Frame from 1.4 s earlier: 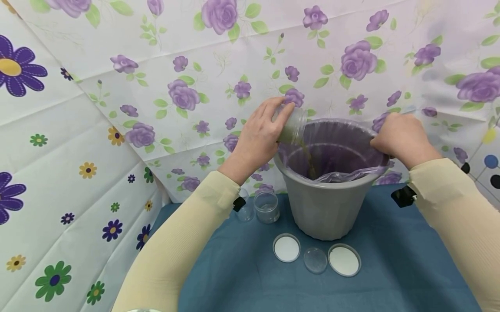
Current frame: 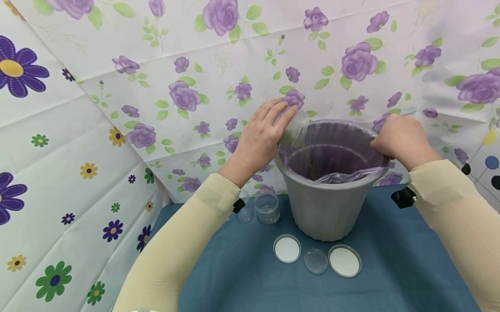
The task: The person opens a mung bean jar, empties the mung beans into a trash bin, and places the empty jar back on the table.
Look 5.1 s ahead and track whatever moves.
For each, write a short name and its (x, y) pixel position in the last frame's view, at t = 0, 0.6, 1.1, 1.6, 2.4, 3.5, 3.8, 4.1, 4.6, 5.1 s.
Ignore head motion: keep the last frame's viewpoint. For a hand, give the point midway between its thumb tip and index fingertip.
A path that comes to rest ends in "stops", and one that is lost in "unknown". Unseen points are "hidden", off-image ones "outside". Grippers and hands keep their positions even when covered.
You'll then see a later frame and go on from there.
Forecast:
clear plastic mung bean jar: (291, 127) (292, 126) (293, 126) (294, 127) (297, 127) (300, 129) (302, 129) stops
left hand: (282, 116) (283, 117) (284, 116) (285, 117) (287, 118) (292, 120) (295, 120) stops

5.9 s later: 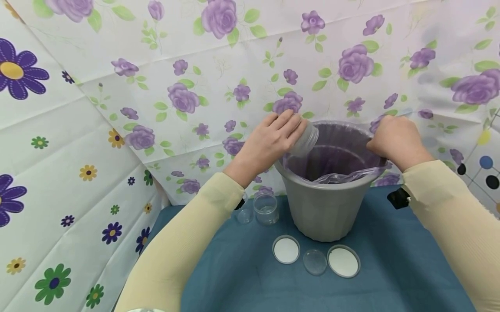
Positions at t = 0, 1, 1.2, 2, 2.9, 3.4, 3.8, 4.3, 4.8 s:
clear plastic mung bean jar: (300, 136) (299, 134) (298, 134) (271, 133) (234, 178) (261, 145) (303, 133) (299, 136) (277, 131)
left hand: (293, 126) (293, 126) (290, 126) (269, 136) (233, 178) (256, 146) (297, 123) (292, 125) (271, 135)

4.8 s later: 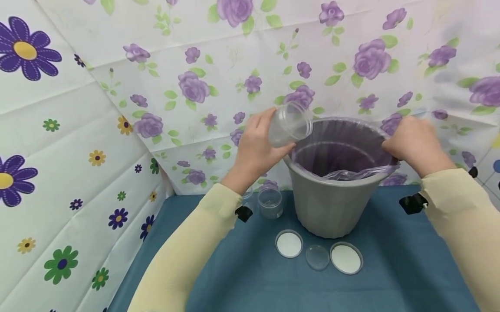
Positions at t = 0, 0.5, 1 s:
clear plastic mung bean jar: (288, 125) (245, 178) (240, 209)
left hand: (282, 128) (243, 175) (238, 207)

